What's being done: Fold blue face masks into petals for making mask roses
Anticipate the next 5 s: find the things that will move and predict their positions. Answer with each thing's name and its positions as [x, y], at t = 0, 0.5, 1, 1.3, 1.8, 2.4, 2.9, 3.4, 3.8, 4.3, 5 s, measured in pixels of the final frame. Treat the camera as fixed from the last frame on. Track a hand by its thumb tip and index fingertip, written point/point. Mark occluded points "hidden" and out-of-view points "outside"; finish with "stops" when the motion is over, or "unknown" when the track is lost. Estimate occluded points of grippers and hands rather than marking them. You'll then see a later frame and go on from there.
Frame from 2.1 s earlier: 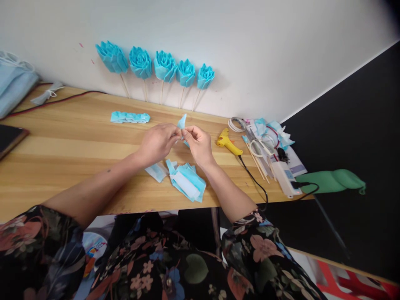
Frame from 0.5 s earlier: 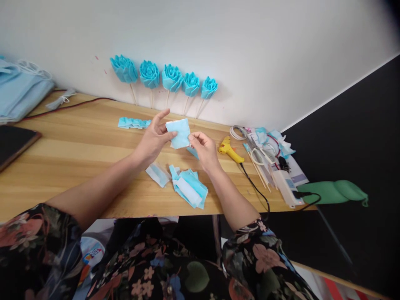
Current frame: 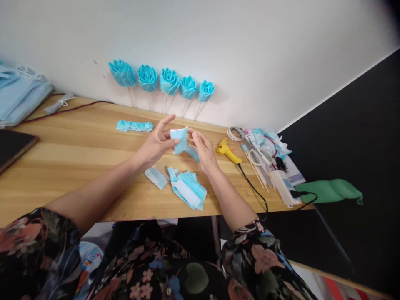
left hand: [182, 141]/[176, 116] [180, 138]/[177, 120] [176, 131]/[177, 123] [177, 138]/[173, 118] [171, 141]/[176, 124] [177, 136]/[179, 139] [179, 142]/[182, 140] [176, 139]/[176, 128] [174, 137]/[174, 126] [149, 120]/[149, 112] [170, 142]/[177, 138]
right hand: [194, 130]/[187, 131] [187, 136]/[187, 143] [190, 134]/[190, 141] [192, 132]/[185, 133] [191, 134]/[193, 127] [195, 130]/[190, 127] [191, 135]/[189, 139] [191, 134]/[190, 139] [191, 135]/[189, 139] [174, 130]/[172, 131] [190, 155]/[196, 155]

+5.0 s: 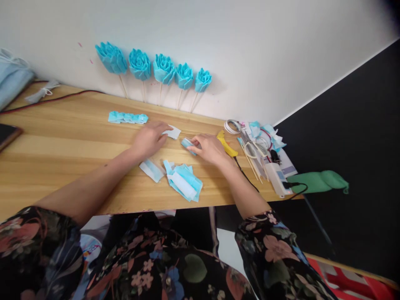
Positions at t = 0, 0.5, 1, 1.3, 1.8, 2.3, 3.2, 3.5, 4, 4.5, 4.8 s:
blue and white mask square: [189, 146] [186, 122] [170, 129] [173, 133] [174, 134] [173, 136] [177, 134] [175, 133] [176, 129] [172, 135] [176, 131]
left hand: [166, 135]/[174, 130] [170, 120]/[173, 129] [170, 127]/[171, 118] [174, 130]/[175, 121] [171, 132]/[170, 116] [174, 132]/[168, 111] [176, 132]/[175, 118] [173, 127]/[172, 117] [170, 117]/[175, 129] [172, 129]/[169, 113] [171, 120]/[166, 109]
right hand: [187, 148]/[192, 148] [185, 124]/[190, 128] [192, 127]/[187, 124] [182, 131]/[181, 130] [187, 131]/[184, 133] [181, 135]/[180, 130] [192, 124]/[186, 129] [180, 135]/[183, 137] [189, 134]/[181, 132] [186, 128]/[180, 121] [183, 130]/[184, 118]

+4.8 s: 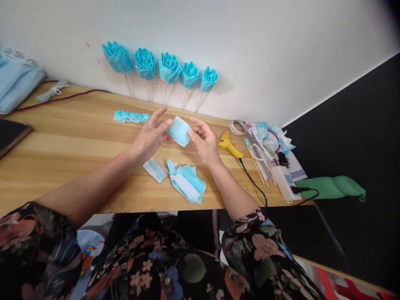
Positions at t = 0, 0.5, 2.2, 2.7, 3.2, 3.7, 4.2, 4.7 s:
blue and white mask square: [179, 131] [181, 128] [190, 132] stops
strip of folded blue petals: [132, 117] [132, 117] [132, 117] [132, 117] [132, 117] [132, 117] [132, 117] [145, 118]
left hand: [175, 120]/[170, 108] [183, 139]/[179, 116] unknown
right hand: [187, 130]/[188, 118] [191, 129]/[191, 117] [197, 130]/[193, 134] [199, 131]/[195, 133] [199, 130]/[195, 133] [197, 131]/[194, 134] [196, 132]/[192, 135] [194, 132]/[190, 136]

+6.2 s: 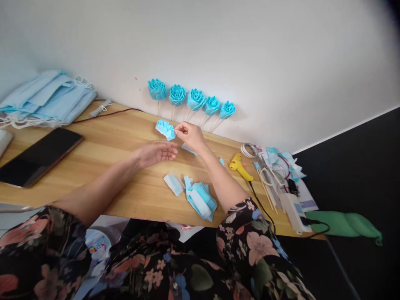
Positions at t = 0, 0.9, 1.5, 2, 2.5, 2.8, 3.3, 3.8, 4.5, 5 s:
strip of folded blue petals: [166, 129] [172, 139] [175, 140] [178, 143] [181, 143] [180, 145] [178, 138] [182, 143] [180, 142] [184, 144]
left hand: [173, 146]/[177, 145] [179, 149]/[174, 153] [180, 150]/[176, 153] [182, 153]/[179, 157] [182, 154]/[179, 157] [181, 155]/[177, 159] [179, 146]/[173, 154] [183, 149]/[176, 157] [181, 150]/[174, 154] [182, 150]/[179, 153]
right hand: [176, 131]/[175, 133] [185, 142]/[183, 148] [190, 147]/[186, 142] [183, 156]/[183, 150] [180, 158]/[182, 156] [179, 160]/[184, 158] [191, 148]/[185, 146] [189, 148]/[189, 153] [189, 148]/[186, 150] [192, 146]/[188, 150]

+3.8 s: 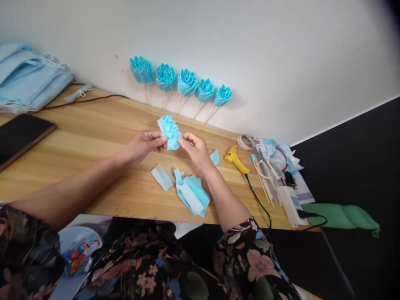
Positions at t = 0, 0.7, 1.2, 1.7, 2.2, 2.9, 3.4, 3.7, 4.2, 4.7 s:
strip of folded blue petals: [170, 132] [168, 131] [172, 133] [169, 134] [169, 131] [168, 137] [172, 154] [172, 156] [172, 150] [172, 147]
right hand: [179, 138]/[179, 144] [179, 138]/[176, 141] [182, 136]/[179, 141] [181, 136]/[177, 141] [179, 137]/[177, 143] [175, 141]/[172, 139] [179, 137]/[176, 144] [177, 137]/[177, 145] [186, 131]/[175, 132] [179, 137]/[180, 144]

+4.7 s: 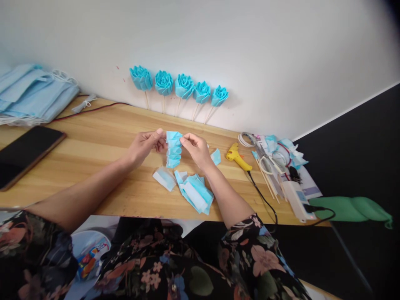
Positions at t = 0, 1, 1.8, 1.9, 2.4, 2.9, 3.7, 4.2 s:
strip of folded blue petals: [174, 148] [175, 156] [170, 143] [169, 142] [175, 143] [172, 140] [166, 130] [165, 131]
left hand: [166, 131]/[168, 145] [174, 147]/[169, 153] [166, 135]/[161, 145] [165, 134]/[161, 143] [173, 144]/[167, 150] [167, 136]/[164, 147] [167, 138]/[162, 142] [172, 145]/[171, 136]
right hand: [180, 138]/[181, 145] [183, 134]/[181, 138] [179, 137]/[177, 124] [176, 140]/[175, 125] [176, 141]/[177, 127] [175, 141]/[175, 125] [177, 138]/[177, 127] [176, 141]/[174, 130]

